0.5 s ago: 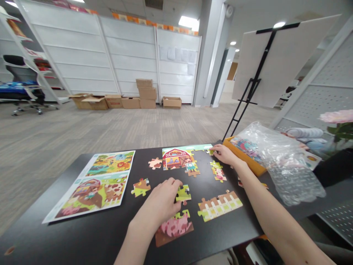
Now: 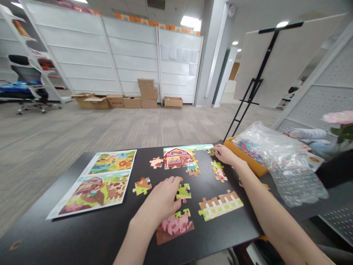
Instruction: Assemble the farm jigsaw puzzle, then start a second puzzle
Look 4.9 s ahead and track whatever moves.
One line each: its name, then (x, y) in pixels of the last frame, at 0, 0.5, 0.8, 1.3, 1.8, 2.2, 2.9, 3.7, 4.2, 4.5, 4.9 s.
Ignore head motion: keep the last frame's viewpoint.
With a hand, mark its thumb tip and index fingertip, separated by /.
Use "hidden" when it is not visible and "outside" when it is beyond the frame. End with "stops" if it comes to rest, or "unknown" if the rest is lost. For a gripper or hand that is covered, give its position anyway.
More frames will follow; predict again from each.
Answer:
green grass puzzle piece: (184, 191) (184, 192) (184, 192) (184, 192) (183, 190) (185, 185) (184, 186) (185, 187) (186, 180) (185, 177) (206, 150)
left hand: (178, 198)/(182, 185) (178, 198)/(182, 182) (178, 199)/(183, 181) (178, 198)/(184, 181) (177, 197)/(181, 175) (179, 191)/(183, 168) (178, 191)/(182, 168) (178, 192)/(183, 170) (181, 186)/(184, 164) (180, 183)/(184, 162) (181, 182)/(184, 161)
right hand: (215, 152)/(209, 150) (216, 153)/(210, 150) (216, 153)/(212, 151) (216, 153)/(210, 150) (216, 152)/(210, 150) (216, 152)/(210, 150) (215, 155)/(211, 151) (216, 155)/(211, 151) (198, 165)/(194, 165) (188, 176)/(185, 171) (206, 147)/(207, 145)

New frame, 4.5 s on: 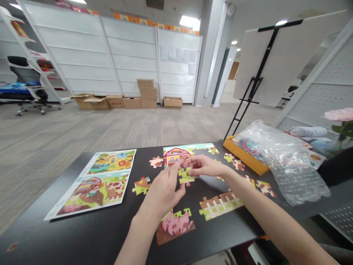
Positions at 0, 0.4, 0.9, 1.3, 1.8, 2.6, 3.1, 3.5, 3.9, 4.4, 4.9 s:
green grass puzzle piece: (186, 175) (207, 149) stops
green and cow-patterned puzzle section: (220, 177) (220, 177) (220, 177) (220, 177) (220, 177) (220, 177) (220, 177) (220, 177) (220, 177) (215, 171) (214, 171)
left hand: (180, 181)/(184, 161) (181, 181)/(185, 160) (182, 183)/(185, 162) (182, 183)/(185, 164) (182, 183)/(185, 166) (182, 184)/(185, 167) (182, 184)/(185, 168) (182, 184)/(185, 168) (182, 184)/(185, 174) (183, 184)/(186, 176) (181, 185)/(185, 177)
right hand: (188, 175)/(185, 169) (206, 145)/(207, 144) (209, 148)/(208, 148) (208, 155)/(206, 149) (208, 153)/(205, 152) (209, 152)/(204, 151) (209, 152)/(205, 152) (220, 144)/(214, 143) (222, 163)/(222, 162) (213, 170)/(212, 166) (211, 170)/(212, 163)

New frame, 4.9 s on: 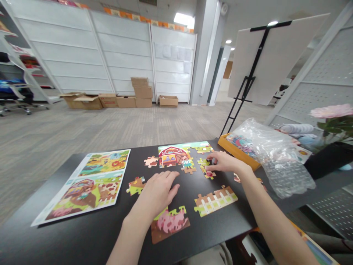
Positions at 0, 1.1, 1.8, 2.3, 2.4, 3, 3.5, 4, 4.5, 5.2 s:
green and cow-patterned puzzle section: (207, 169) (206, 169) (206, 169) (207, 169) (207, 169) (202, 162) (197, 159) stops
left hand: (176, 184)/(179, 176) (176, 185)/(179, 177) (177, 186)/(179, 178) (176, 186)/(178, 178) (176, 187)/(178, 179) (174, 188)/(175, 181) stops
right hand: (206, 168)/(207, 161) (208, 175)/(204, 161) (212, 180)/(204, 160) (209, 173)/(206, 161) (207, 169)/(207, 161) (202, 156)/(204, 153) (198, 153)/(200, 152) (197, 155)/(198, 154) (195, 155)/(195, 153) (193, 161)/(195, 154)

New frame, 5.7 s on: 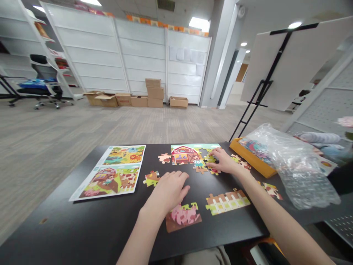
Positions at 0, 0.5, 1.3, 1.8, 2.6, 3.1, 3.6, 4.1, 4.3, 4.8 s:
green and cow-patterned puzzle section: (212, 164) (215, 166) (222, 169) (223, 169) (223, 166) stops
brown path edge puzzle piece with green stripe: hidden hidden (121, 181) (120, 187) (198, 194) (206, 209) (200, 207) (202, 208) (205, 208) (207, 207)
left hand: (189, 186)/(189, 180) (184, 184)/(184, 177) (124, 185)/(121, 175) (127, 178)/(123, 176) (194, 187)/(192, 188) (196, 227)/(193, 208) (190, 218)/(198, 213) (193, 220)/(200, 215) (200, 222)/(207, 209) (202, 219)/(209, 212)
right hand: (208, 164)/(210, 158) (210, 166)/(212, 159) (216, 167)/(219, 161) (216, 167)/(218, 160) (201, 193)/(200, 189) (207, 206)/(208, 198) (206, 204)/(208, 195) (214, 207)/(214, 195) stops

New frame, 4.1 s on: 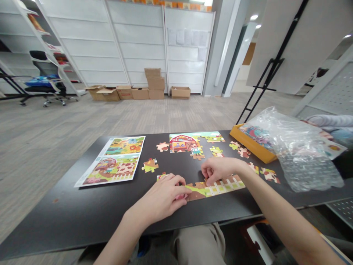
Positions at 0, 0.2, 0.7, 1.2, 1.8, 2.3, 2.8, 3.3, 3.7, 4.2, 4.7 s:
brown path edge puzzle piece with green stripe: (196, 191) (199, 191) (200, 190) (203, 189) stops
brown and green puzzle piece: (150, 166) (150, 166) (150, 166) (150, 166) (150, 165) (153, 161) (195, 170) (195, 168) (196, 169) stops
left hand: (186, 201)/(194, 197) (193, 203)/(200, 192) (194, 200)/(202, 194) (164, 202)/(166, 181) (152, 172)/(151, 160) (152, 166)/(150, 153) (189, 174)/(195, 159) (190, 171)/(194, 157) (193, 173)/(195, 159) (194, 174)/(198, 157) (196, 174)/(199, 158)
right hand: (207, 190)/(208, 180) (207, 190)/(208, 180) (208, 190)/(209, 180) (212, 188)/(215, 180) (217, 170)/(221, 166) (220, 149)/(223, 149) (217, 148)/(221, 150) (215, 145)/(218, 148) (215, 144)/(217, 146) (201, 163)/(200, 161) (206, 168)/(206, 165)

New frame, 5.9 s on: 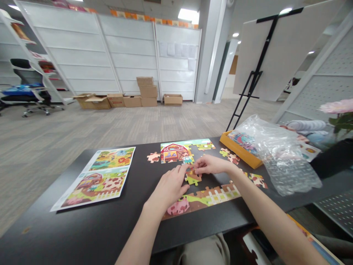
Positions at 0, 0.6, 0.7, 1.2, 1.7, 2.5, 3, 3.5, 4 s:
pink puzzle piece with brown spots: (153, 157) (153, 157) (153, 157) (154, 157) (150, 165) (149, 169) (145, 173) (144, 174) hidden
cow-patterned puzzle piece with green edge: (258, 180) (258, 180) (258, 180) (258, 180) (258, 180) (259, 181) (241, 175) (207, 169) (230, 176)
left hand: (187, 185)/(191, 168) (170, 173)/(171, 166) (155, 167)/(155, 161) (153, 169)/(155, 160) (153, 170)/(150, 161) (154, 173)/(149, 174) (150, 177)/(146, 182) (148, 178)/(145, 180) (160, 182)/(155, 184)
right hand: (194, 174)/(198, 176) (197, 175)/(200, 175) (198, 176)/(201, 175) (197, 179)/(203, 175) (232, 148)/(233, 152) (258, 185)/(255, 178) (238, 167)/(241, 164) (208, 160)/(211, 160) (230, 170)/(233, 170)

